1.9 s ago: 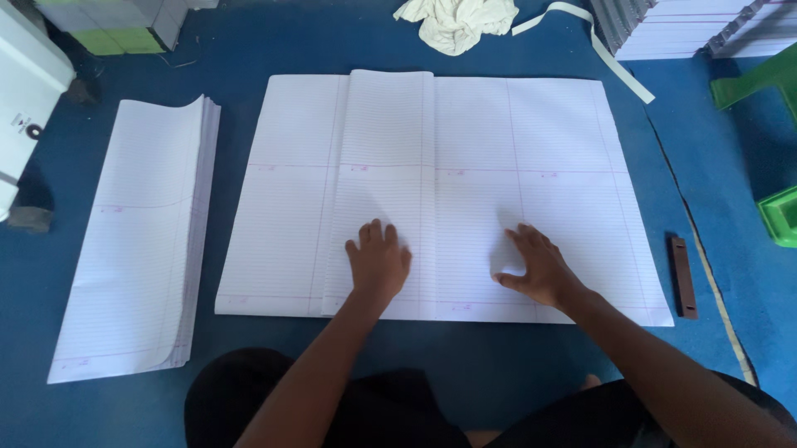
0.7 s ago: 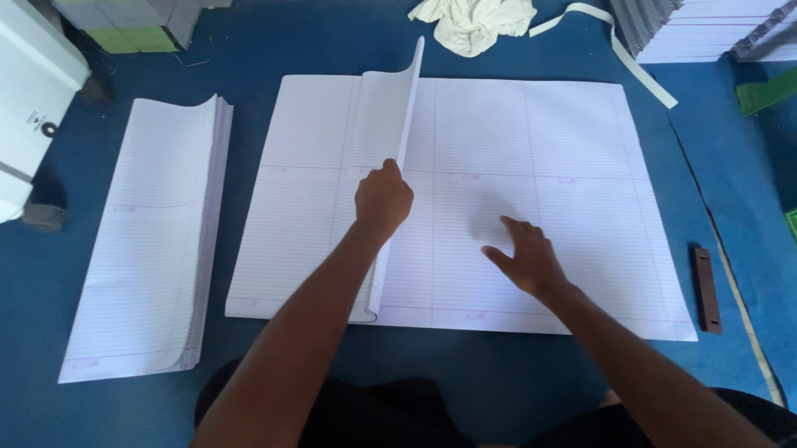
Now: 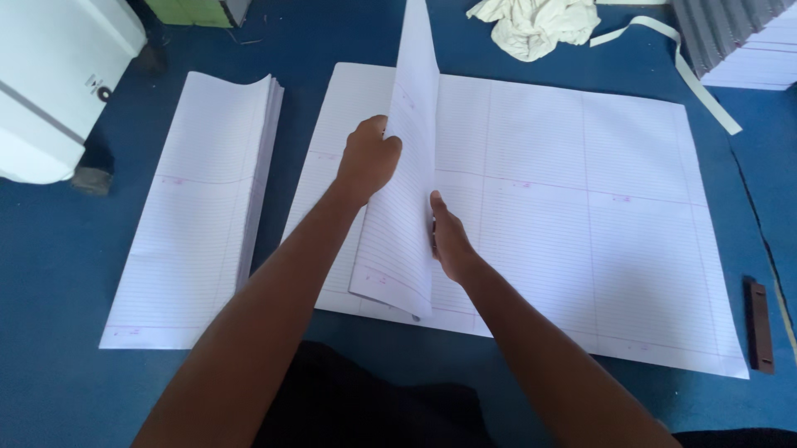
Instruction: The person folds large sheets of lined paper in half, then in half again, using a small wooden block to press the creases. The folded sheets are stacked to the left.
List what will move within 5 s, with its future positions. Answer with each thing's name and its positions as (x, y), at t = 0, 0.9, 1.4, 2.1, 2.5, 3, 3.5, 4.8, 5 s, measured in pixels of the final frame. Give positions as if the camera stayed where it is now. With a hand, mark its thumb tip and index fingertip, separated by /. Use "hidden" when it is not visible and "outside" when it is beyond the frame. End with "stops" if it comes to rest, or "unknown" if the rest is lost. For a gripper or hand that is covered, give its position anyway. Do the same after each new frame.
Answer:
folded lined paper bundle: (401, 180) (380, 196) (342, 175) (189, 188) (191, 206) (210, 200) (218, 205) (202, 209) (202, 209)
left hand: (389, 145)/(394, 145) (339, 205)/(328, 197) (299, 172)/(299, 159) (112, 187)/(114, 171) (122, 215)/(115, 200) (142, 209)/(126, 199) (143, 220)/(120, 217) (314, 226)/(319, 209) (376, 258)/(364, 226)
right hand: (435, 195)/(417, 217) (406, 222)/(416, 221) (369, 202)/(381, 194) (189, 221)/(218, 204) (179, 249)/(210, 225) (185, 247)/(220, 204) (203, 253)/(232, 213) (363, 222)/(367, 208) (417, 251)/(418, 243)

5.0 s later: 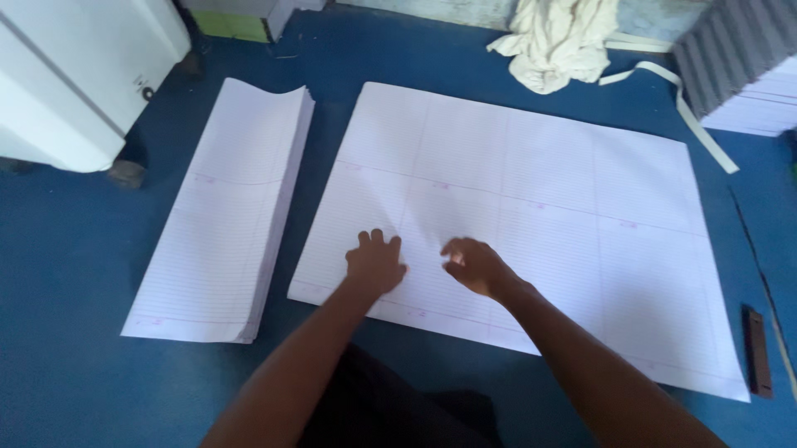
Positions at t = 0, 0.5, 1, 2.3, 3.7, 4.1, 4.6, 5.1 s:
batch of large lined paper sheets: (508, 224) (508, 224) (508, 224) (493, 235) (514, 235) (506, 230) (492, 230) (492, 233)
left hand: (404, 269)/(393, 238) (429, 283)/(417, 249) (505, 313)/(512, 280) (642, 361)/(648, 330) (754, 305)/(726, 293) (726, 266)/(703, 263) (776, 268)/(695, 236) (765, 266)/(692, 236)
right hand: (446, 264)/(446, 257) (573, 338)/(567, 328) (688, 374)/(687, 348) (756, 372)/(762, 371) (785, 418)/outside (773, 419)/(776, 418) (761, 419)/(771, 418) (760, 421)/(771, 417)

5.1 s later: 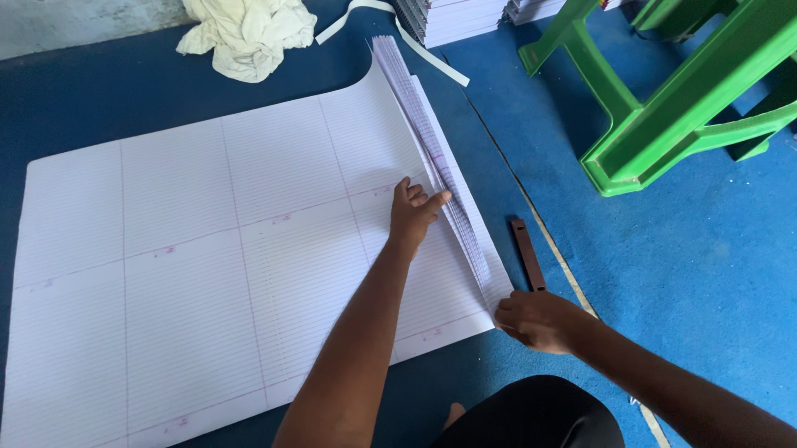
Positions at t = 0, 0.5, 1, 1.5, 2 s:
left hand: (449, 192)/(405, 180) (444, 202)/(403, 163) (453, 190)/(433, 184) stops

